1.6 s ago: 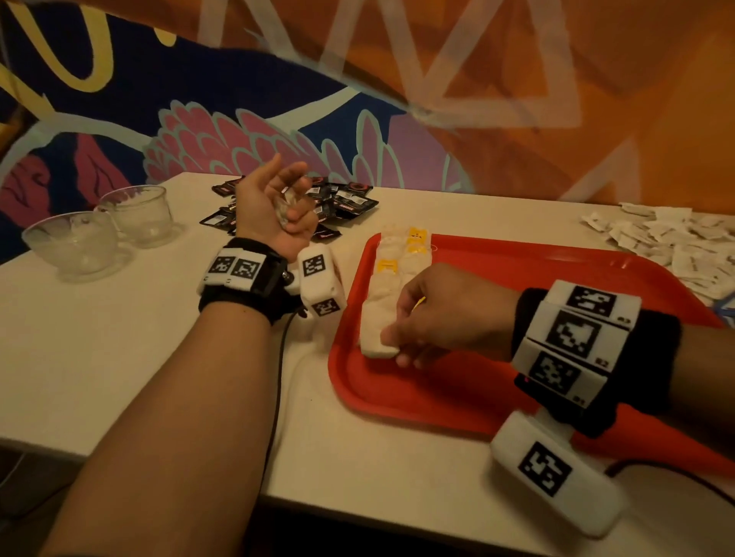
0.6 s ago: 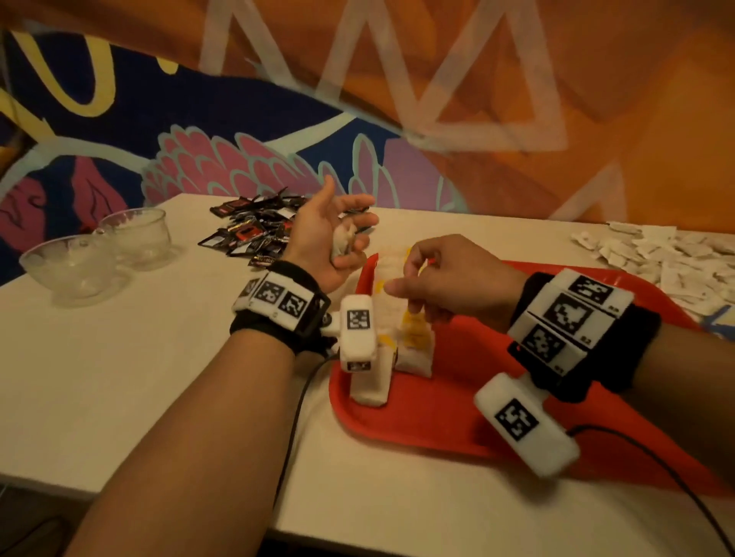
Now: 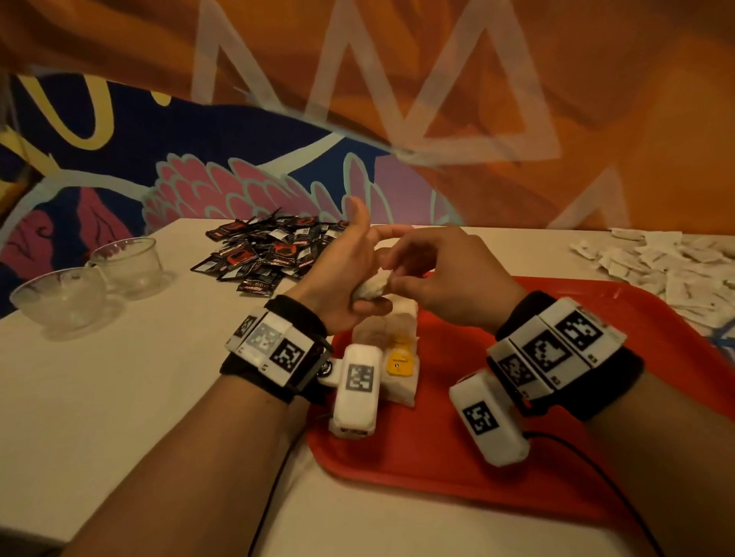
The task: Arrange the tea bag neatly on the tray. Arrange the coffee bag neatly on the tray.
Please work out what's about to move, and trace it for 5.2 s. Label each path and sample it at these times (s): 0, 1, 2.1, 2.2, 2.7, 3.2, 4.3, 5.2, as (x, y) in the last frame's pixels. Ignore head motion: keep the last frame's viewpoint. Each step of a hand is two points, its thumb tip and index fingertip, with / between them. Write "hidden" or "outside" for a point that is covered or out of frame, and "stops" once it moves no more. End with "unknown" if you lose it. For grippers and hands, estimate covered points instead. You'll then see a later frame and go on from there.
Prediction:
white tea bag with yellow tag: (373, 285) (413, 257) (400, 363) (402, 390) (390, 413) (402, 399) stops
bunch of black coffee sachets: hidden hidden hidden hidden hidden hidden (306, 259) (267, 322)
left hand: (359, 195)/(416, 234) (410, 239)/(411, 237) (368, 288)/(365, 291) (354, 331)/(357, 333) (343, 427)/(367, 408) (335, 393)/(360, 374) (310, 268)/(304, 238) (237, 288)/(218, 260)
right hand: (385, 281)/(383, 270) (419, 222)/(431, 201) (405, 376)/(413, 376) (408, 405)/(417, 403) (397, 415)/(410, 418) (417, 386)/(422, 399) (456, 355)/(453, 313) (328, 297)/(348, 288)

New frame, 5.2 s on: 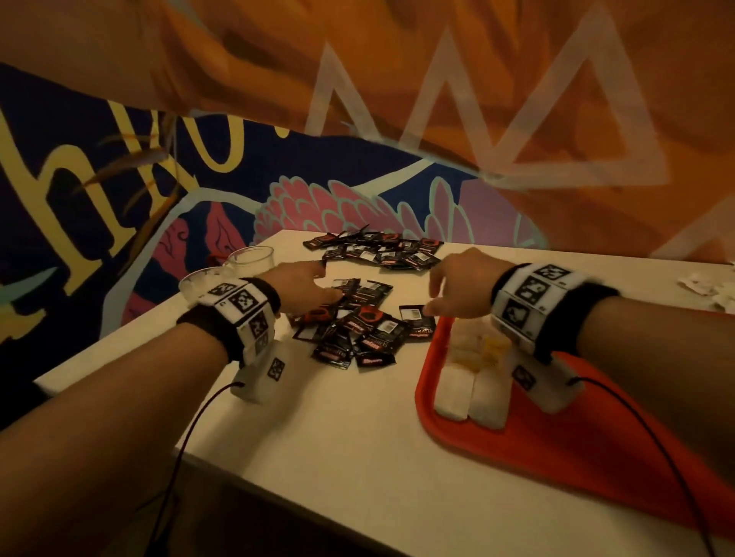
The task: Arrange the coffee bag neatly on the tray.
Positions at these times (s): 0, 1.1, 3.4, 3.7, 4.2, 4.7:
bunch of black coffee sachets: (362, 325) (363, 332) (354, 339) (357, 329) (376, 282) (505, 263)
left hand: (342, 294)/(326, 269) (356, 338)/(336, 318) (351, 373)/(344, 332) (345, 343)/(333, 323) (366, 235)/(370, 238) (514, 205)/(510, 219)
right hand: (419, 308)/(436, 302) (375, 319)/(373, 308) (352, 340)/(361, 331) (351, 314)/(371, 297) (366, 268)/(369, 242) (504, 239)/(506, 220)

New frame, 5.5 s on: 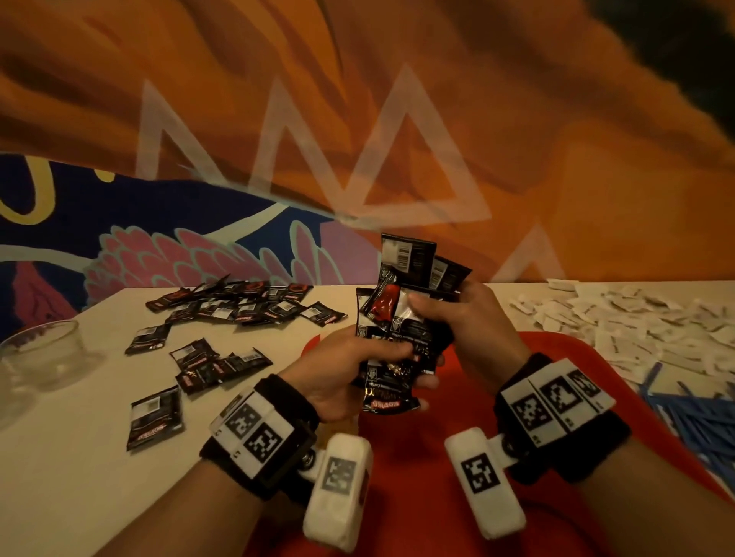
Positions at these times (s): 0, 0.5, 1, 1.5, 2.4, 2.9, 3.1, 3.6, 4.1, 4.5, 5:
bunch of black coffee sachets: (399, 327) (398, 345) (406, 324) (393, 329) (378, 330) (374, 342) (366, 349) (372, 354) (377, 344) (375, 342) (380, 352)
left hand: (413, 350)/(433, 339) (412, 371)/(430, 367) (409, 333)/(415, 328) (406, 332)/(412, 319) (383, 305)/(399, 312) (393, 325)/(401, 314) (388, 330)/(401, 315) (387, 335)/(403, 319) (382, 324)/(412, 309) (367, 296)/(409, 297) (380, 307)/(413, 306)
right hand: (409, 297)/(408, 276) (404, 302)/(410, 274) (420, 277)/(430, 263) (398, 297)/(396, 287) (385, 312)/(423, 283) (362, 416)/(349, 277) (355, 418)/(346, 294) (367, 402)/(340, 309) (357, 388)/(337, 304) (344, 405)/(340, 284) (360, 434)/(342, 297)

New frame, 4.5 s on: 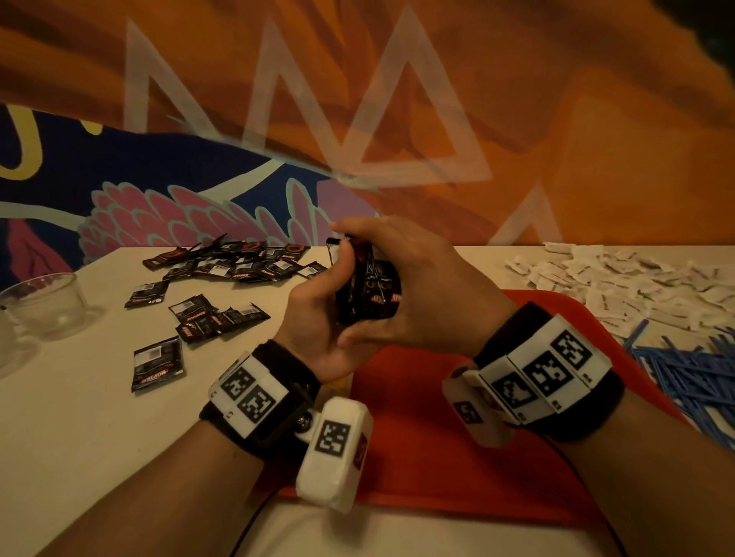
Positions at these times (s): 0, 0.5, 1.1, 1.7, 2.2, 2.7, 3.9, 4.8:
bunch of black coffee sachets: (369, 285) (374, 295) (385, 281) (379, 281) (389, 289) (373, 293) (351, 294) (325, 276)
black and red coffee sachet: hidden hidden hidden hidden hidden hidden (419, 243) (392, 248)
left hand: (361, 238)/(404, 242) (374, 250)/(407, 251) (370, 249)/(414, 253) (353, 245)/(391, 236) (372, 238)/(403, 242) (378, 247)/(406, 245) (364, 268)/(375, 251) (346, 246)/(332, 234)
right hand: (338, 344)/(335, 229) (352, 369)/(337, 243) (366, 329)/(353, 243) (353, 335)/(351, 241) (374, 350)/(349, 246) (358, 360)/(348, 204) (412, 234)/(409, 221) (405, 260)/(412, 262)

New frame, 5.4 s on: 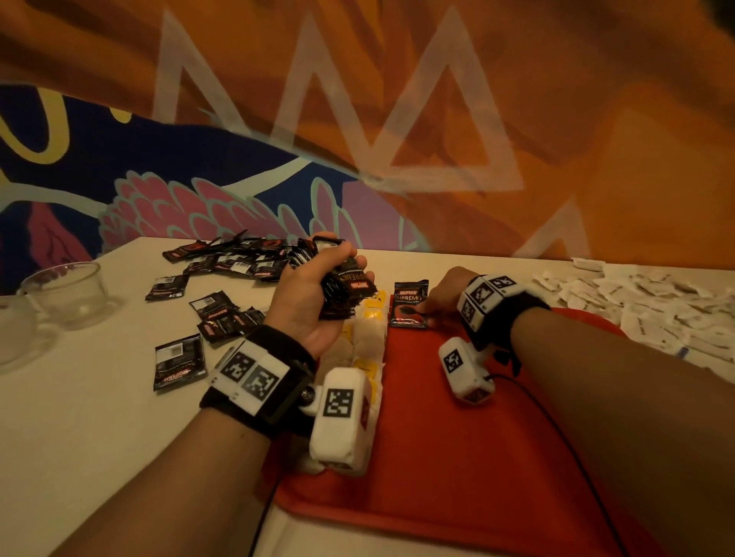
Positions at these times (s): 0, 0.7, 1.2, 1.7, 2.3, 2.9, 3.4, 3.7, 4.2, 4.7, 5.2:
bunch of black coffee sachets: (339, 284) (365, 300) (388, 307) (373, 300) (368, 298) (348, 297) (349, 297) (349, 298) (350, 300) (362, 310) (383, 316)
black and red coffee sachet: hidden hidden (460, 268) (439, 279) (437, 293) (466, 298) (449, 309) (447, 311) (442, 313) (454, 319) (454, 319)
left hand: (352, 247)/(349, 242) (373, 282)/(382, 245) (411, 282)/(414, 246) (398, 268)/(397, 256) (389, 252)/(386, 254) (371, 256)/(365, 258) (371, 259)/(365, 258) (371, 260)/(365, 260) (374, 259)/(365, 261) (378, 296)/(386, 266) (414, 294)/(417, 278)
right hand: (418, 309)/(429, 312) (420, 262)/(428, 274) (428, 276)/(435, 267) (459, 293)/(432, 266) (427, 296)/(421, 297) (474, 309)/(481, 311) (453, 318)/(465, 315) (450, 320)/(464, 314) (450, 319)/(461, 312) (455, 296)/(459, 289) (416, 303)/(423, 291)

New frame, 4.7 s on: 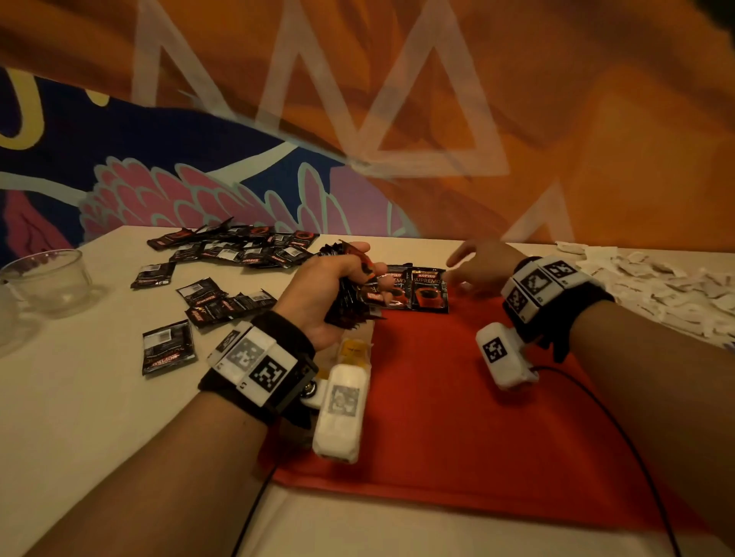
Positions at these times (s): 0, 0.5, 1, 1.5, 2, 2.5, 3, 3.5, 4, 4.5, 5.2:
bunch of black coffee sachets: (350, 291) (370, 296) (363, 304) (372, 304) (361, 293) (356, 287) (353, 288) (357, 290) (369, 291) (348, 288) (351, 291)
black and red coffee sachet: hidden (395, 252) (434, 258) (449, 239) (414, 275) (480, 287) (468, 291) (468, 296) (468, 296) hidden hidden
black and red coffee sachet: hidden hidden hidden hidden hidden hidden hidden hidden (375, 254) (404, 239) (386, 262)
left hand: (366, 277)/(374, 248) (400, 273)/(404, 258) (399, 269)/(393, 275) (416, 269)/(407, 269) (386, 234)/(394, 246) (380, 234)/(374, 243) (377, 236)/(374, 246) (384, 262)/(379, 255) (386, 265)/(387, 229) (369, 226)/(363, 251) (358, 224)/(368, 247)
right hand: (441, 277)/(446, 271) (403, 283)/(410, 270) (441, 221)/(444, 219) (440, 223)/(439, 221) (414, 280)/(418, 277) (481, 293)/(495, 291) (477, 297)/(485, 300) (483, 289)/(491, 293) (392, 262)/(400, 248) (412, 257)/(419, 247) (394, 271)/(402, 271)

